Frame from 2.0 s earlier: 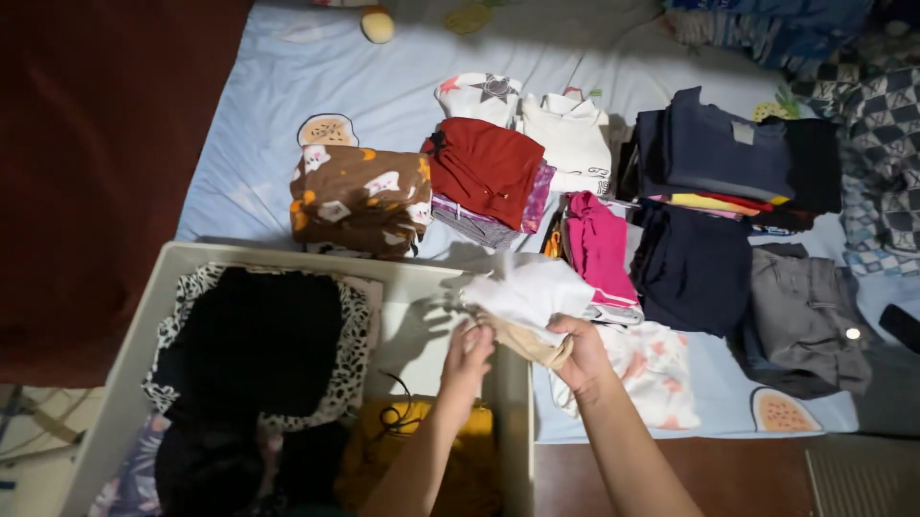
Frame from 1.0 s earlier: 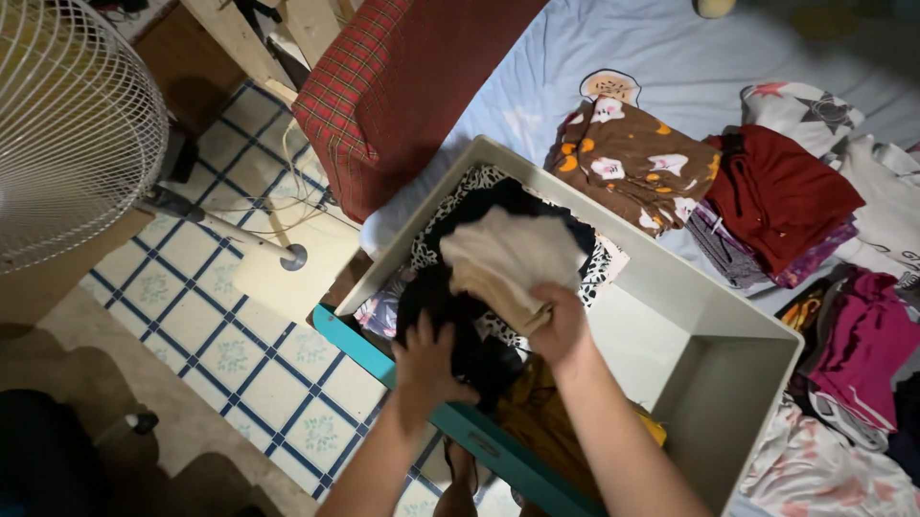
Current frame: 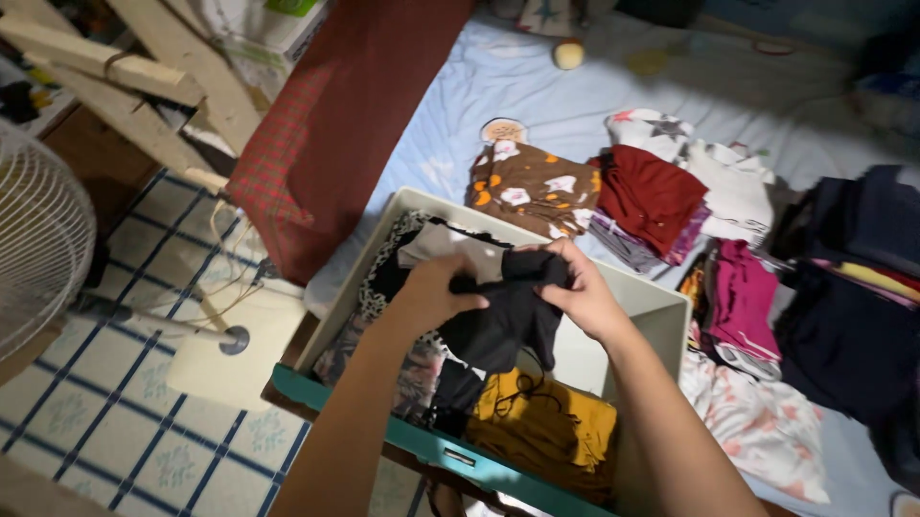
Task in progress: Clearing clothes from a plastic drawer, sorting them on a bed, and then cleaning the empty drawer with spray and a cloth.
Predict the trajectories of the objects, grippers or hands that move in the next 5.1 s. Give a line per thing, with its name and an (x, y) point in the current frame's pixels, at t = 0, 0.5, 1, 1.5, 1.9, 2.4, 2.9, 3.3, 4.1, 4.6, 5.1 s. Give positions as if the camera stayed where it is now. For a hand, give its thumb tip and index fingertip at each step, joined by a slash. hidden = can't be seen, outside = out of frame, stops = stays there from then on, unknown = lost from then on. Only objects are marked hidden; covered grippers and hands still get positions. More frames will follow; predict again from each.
white and beige folded garments: (451, 251) (451, 251) (451, 251) (451, 251) (451, 251) (451, 251) (451, 251) (451, 251) (451, 251) (462, 255) (452, 287)
small black garment: (506, 313) (521, 330) (498, 330) (507, 338) (512, 338) (507, 393) (475, 392) (475, 172) (440, 265) (437, 261) (428, 264)
left hand: (484, 302)/(468, 269) (455, 321)/(454, 292) (411, 298)/(398, 280) (511, 308)/(512, 277) (479, 301)/(514, 288) (465, 294)/(449, 289) (444, 380)/(446, 354) (427, 227)/(438, 190) (423, 334)/(427, 288) (462, 338)/(456, 314) (362, 326)/(348, 304)
right hand: (537, 291)/(531, 256) (561, 304)/(578, 290) (588, 332)/(613, 314) (523, 292)/(507, 282) (530, 323)/(527, 295) (543, 299)/(510, 306) (499, 368)/(504, 346) (515, 233)/(520, 219) (486, 299)/(491, 322) (473, 281)/(463, 293) (466, 294)/(453, 282)

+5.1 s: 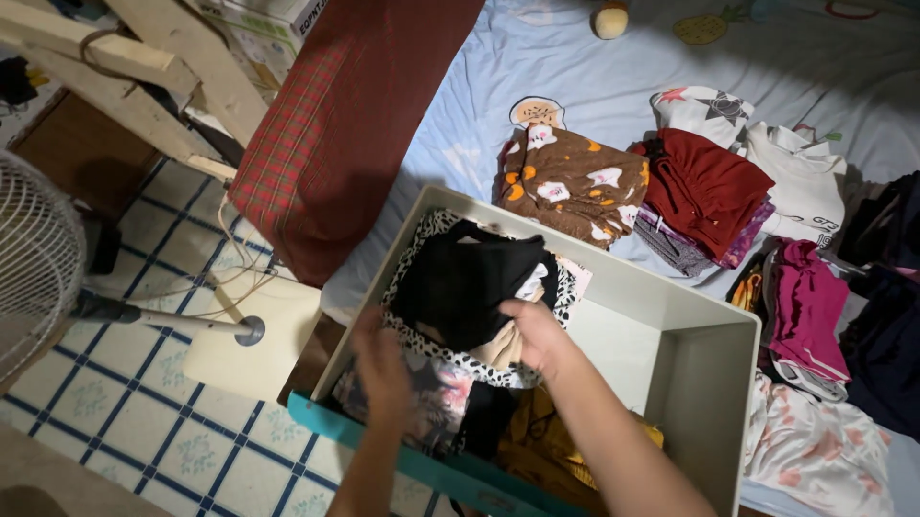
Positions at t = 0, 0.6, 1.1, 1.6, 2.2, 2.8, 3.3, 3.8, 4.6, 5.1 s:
white and beige folded garments: (510, 327) (449, 403) (467, 387) (439, 416) stops
small black garment: (471, 284) (393, 356) (385, 365) (380, 383) (403, 368) outside stops
black folded shorts: (488, 431) (488, 431) (488, 431) (430, 382) (490, 401) (614, 452) hidden hidden hidden outside
left hand: (388, 338)/(374, 312) (435, 370)/(417, 330) (475, 398)/(426, 332) (451, 379)/(419, 327) (426, 356)/(413, 326) (453, 390)/(427, 349) (569, 389)/(570, 369) (603, 376)/(605, 363) (771, 443)/(799, 420) (831, 378)/(826, 370)
right hand: (499, 307)/(484, 292) (450, 379)/(440, 369) (487, 342)/(493, 350) (497, 345)/(483, 350) (492, 347)/(487, 344) (640, 327)/(622, 270) (738, 436)/(747, 325) (809, 499)/(824, 434) (806, 516)/(825, 491) (851, 490)/(849, 487)

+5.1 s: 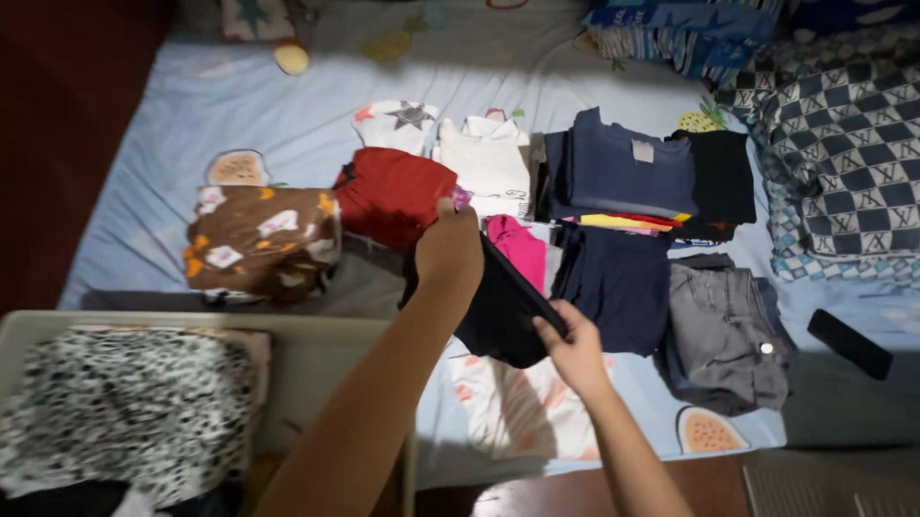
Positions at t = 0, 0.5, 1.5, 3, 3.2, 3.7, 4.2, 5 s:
white and beige folded garments: (137, 504) (137, 504) (137, 504) (137, 504) (137, 504) (137, 504) (137, 504) (160, 361)
small black garment: (84, 481) (84, 481) (84, 481) (84, 481) (84, 481) (84, 481) (84, 481) (118, 334)
black folded shorts: (500, 304) (495, 239) (407, 271) stops
mustard yellow drawstring shorts: (95, 392) (95, 392) (393, 426) (434, 124) stops
floral folded clothes stack: (37, 430) (37, 430) (37, 430) (37, 430) (37, 430) (37, 430) (85, 415) (152, 393)
left hand: (467, 232)/(468, 227) (475, 200)/(471, 187) (362, 395)/(355, 396) (368, 265)/(372, 266) (349, 315)/(343, 306) (238, 400)/(194, 402) (223, 385)/(204, 381) (241, 343)/(208, 334)
right hand: (539, 323)/(539, 321) (513, 293)/(511, 288) (425, 402)/(466, 364) (562, 176)/(587, 190) (509, 197)/(510, 191) (389, 371)/(382, 379) (351, 353)/(326, 373) (323, 340)/(300, 358)

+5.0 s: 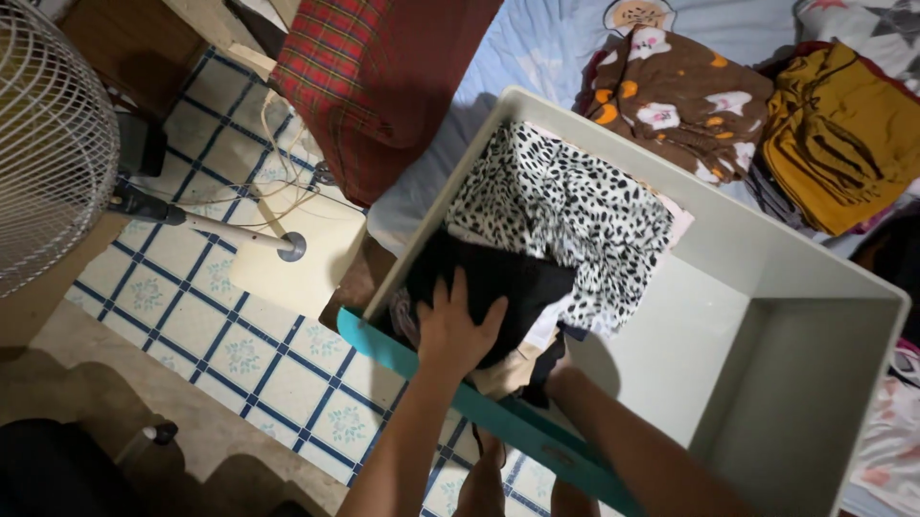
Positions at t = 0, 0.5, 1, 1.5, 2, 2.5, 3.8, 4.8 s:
white and beige folded garments: (523, 355) (726, 492) outside outside outside (778, 359) (839, 345) (839, 345)
small black garment: (486, 294) (772, 473) hidden outside outside (810, 296) (857, 229) (857, 229)
floral folded clothes stack: (404, 316) (503, 410) outside outside outside (679, 267) (753, 256) (753, 256)
black-and-white spotted clothes stack: (563, 223) (563, 223) (563, 223) (563, 223) (563, 223) (563, 223) (513, 246) (575, 169)
left hand: (501, 306)/(457, 269) (558, 357)/(481, 303) outside outside (900, 464)/(899, 384) (717, 337)/(691, 306) (508, 269)/(481, 229) (657, 212)/(576, 166)
right hand: (534, 316)/(508, 325) (592, 303)/(557, 325) outside/(836, 363) outside (807, 397)/(783, 343) (748, 335)/(695, 324) (624, 270)/(568, 253) (658, 183)/(599, 146)

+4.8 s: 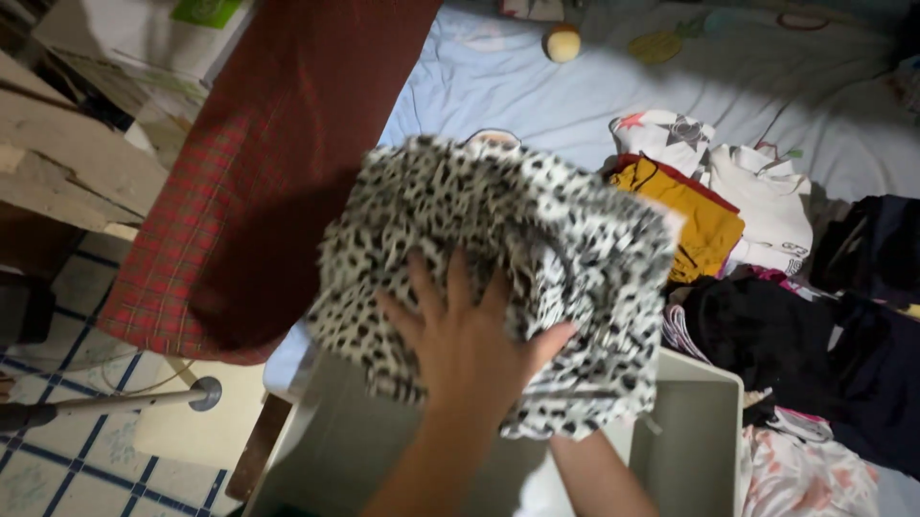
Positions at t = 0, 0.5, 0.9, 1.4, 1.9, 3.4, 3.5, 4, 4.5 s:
black-and-white spotted clothes stack: (496, 280) (541, 216) (550, 200) (555, 218) (555, 218) (555, 218) (555, 218) hidden hidden
plastic drawer with teal front: (503, 452) (503, 452) (503, 452) (503, 452) (503, 452) outside outside hidden hidden
left hand: (571, 328)/(494, 281) (558, 311)/(537, 264) (556, 305)/(550, 248) (556, 299)/(542, 262) (524, 409)/(504, 355) outside outside unknown
right hand: (587, 272)/(527, 239) (663, 254)/(616, 262) (546, 285)/(577, 245) (566, 353)/(599, 298) (627, 440)/(683, 398) outside outside outside unknown

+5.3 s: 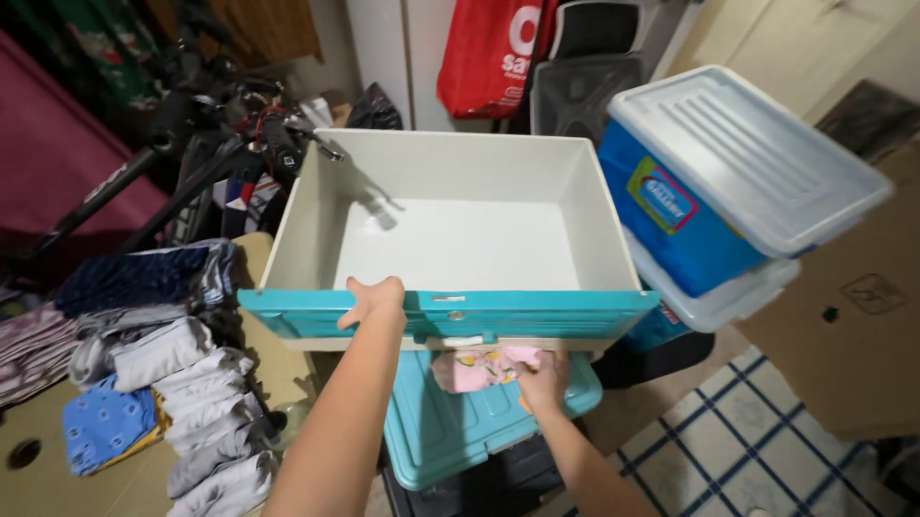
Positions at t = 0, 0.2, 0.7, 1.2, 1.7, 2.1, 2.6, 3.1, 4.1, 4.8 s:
plastic drawer with teal front: (453, 237) (455, 249) (452, 253) (448, 267) (454, 270) stops
pink and orange patterned cloth: (486, 369) (484, 381) (457, 407) (455, 414) (459, 413) (458, 400) (448, 401) stops
clear spray bottle with black trigger: (290, 424) (290, 424) (290, 424) (290, 424) (290, 424) (290, 424) (290, 424) (290, 424) (291, 383) (320, 309)
left hand: (392, 288)/(343, 281) (420, 299)/(375, 288) (455, 326)/(410, 301) (448, 335)/(412, 324) (444, 346)/(418, 323) (440, 430)/(447, 405) (428, 427)/(431, 411) (387, 358)/(360, 322) (273, 365)/(258, 355) (235, 224)/(264, 230)
right hand: (521, 359)/(545, 348) (484, 376)/(528, 362) (460, 413)/(460, 421) (469, 412)/(471, 412) (515, 412)/(503, 386) (517, 385)/(503, 383) (501, 432)/(489, 393) (469, 322)/(489, 324) (268, 377)/(276, 366) (287, 325)/(305, 228)

